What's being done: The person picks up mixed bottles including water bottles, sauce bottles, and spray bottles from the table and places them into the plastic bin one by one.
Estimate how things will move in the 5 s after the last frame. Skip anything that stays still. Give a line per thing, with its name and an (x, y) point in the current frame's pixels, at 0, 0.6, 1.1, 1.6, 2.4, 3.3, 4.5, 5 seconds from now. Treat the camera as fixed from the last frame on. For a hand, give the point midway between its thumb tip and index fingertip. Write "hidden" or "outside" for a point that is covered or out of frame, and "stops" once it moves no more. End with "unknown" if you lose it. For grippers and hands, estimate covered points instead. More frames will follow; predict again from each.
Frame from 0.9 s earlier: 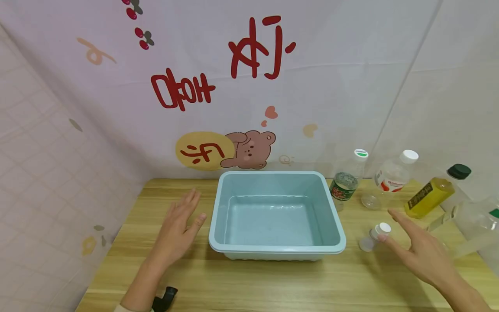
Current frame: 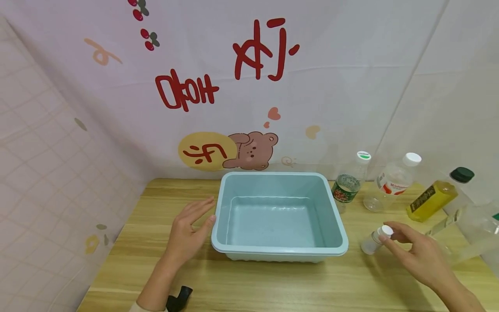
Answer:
small clear bottle with white cap: (377, 239) (377, 240) (377, 240) (377, 239) (381, 227) (381, 207) (357, 187) (340, 179)
right hand: (384, 232) (384, 233) (384, 233) (385, 232) (392, 222) (392, 200) (370, 178) (352, 167)

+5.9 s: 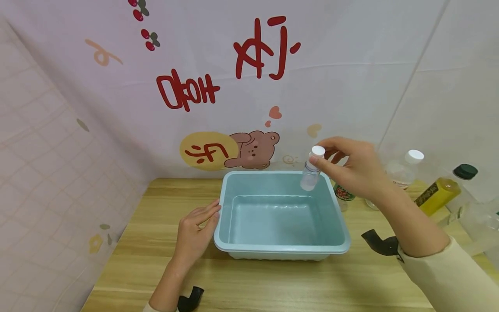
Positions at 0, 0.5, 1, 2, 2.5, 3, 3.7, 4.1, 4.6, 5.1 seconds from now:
small clear bottle with white cap: (313, 169) (292, 166) (273, 167) (251, 190) (247, 197) (247, 202) stops
right hand: (314, 158) (291, 155) (271, 155) (248, 182) (246, 193) (246, 199) (247, 199) (250, 190) (254, 184) (263, 176)

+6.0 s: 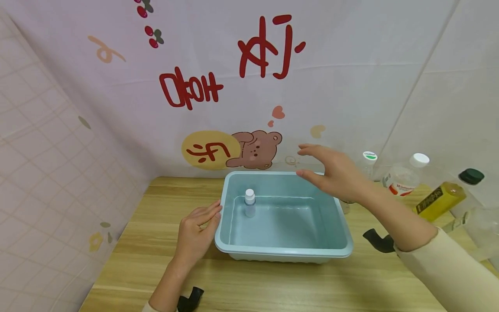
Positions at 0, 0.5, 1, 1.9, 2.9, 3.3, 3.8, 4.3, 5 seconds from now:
green-label water bottle: (355, 183) (355, 183) (355, 183) (355, 183) (354, 185) (359, 182) (365, 175) (370, 164) (370, 153)
right hand: (299, 164) (322, 161) (344, 156) (364, 158) (368, 162) (372, 158) (382, 149) (389, 137) (386, 122)

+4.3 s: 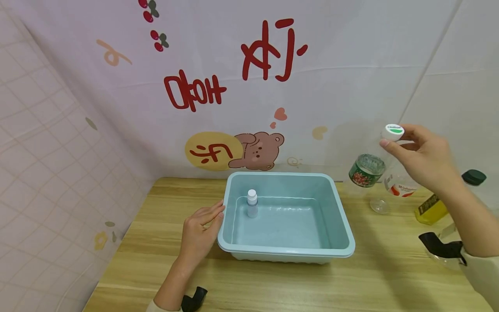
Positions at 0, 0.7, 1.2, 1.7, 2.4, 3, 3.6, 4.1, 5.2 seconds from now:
green-label water bottle: (370, 166) (370, 155) (360, 149) (342, 144) (312, 151) (293, 162) (282, 172) (277, 181) (274, 195)
right hand: (391, 139) (388, 125) (381, 113) (363, 109) (328, 114) (301, 128) (283, 141) (277, 153) (272, 174)

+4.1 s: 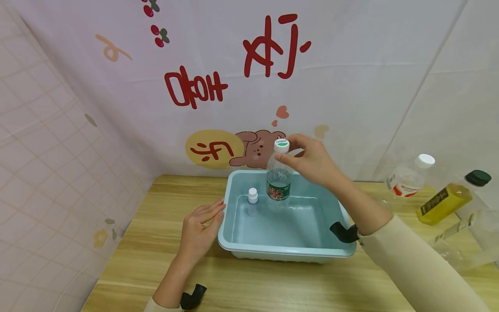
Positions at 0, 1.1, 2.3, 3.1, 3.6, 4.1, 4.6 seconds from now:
green-label water bottle: (279, 180) (276, 194) stops
right hand: (279, 151) (274, 173) (277, 170) (298, 162) (322, 159) (352, 156) (387, 153)

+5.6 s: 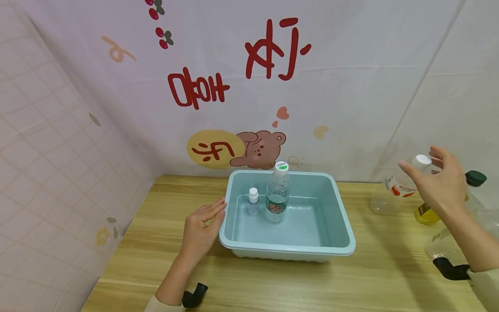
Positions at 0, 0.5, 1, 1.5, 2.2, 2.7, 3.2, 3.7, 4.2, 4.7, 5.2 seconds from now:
clear bottle with red and white label: (400, 184) (402, 183) (403, 184) (403, 184) (407, 180) (414, 172) (414, 163) (413, 154) (402, 149) hidden hidden
right hand: (423, 155) (421, 162) (421, 165) (426, 164) (436, 158) (441, 151) (455, 138) (453, 127) (448, 120) (431, 115) (397, 124)

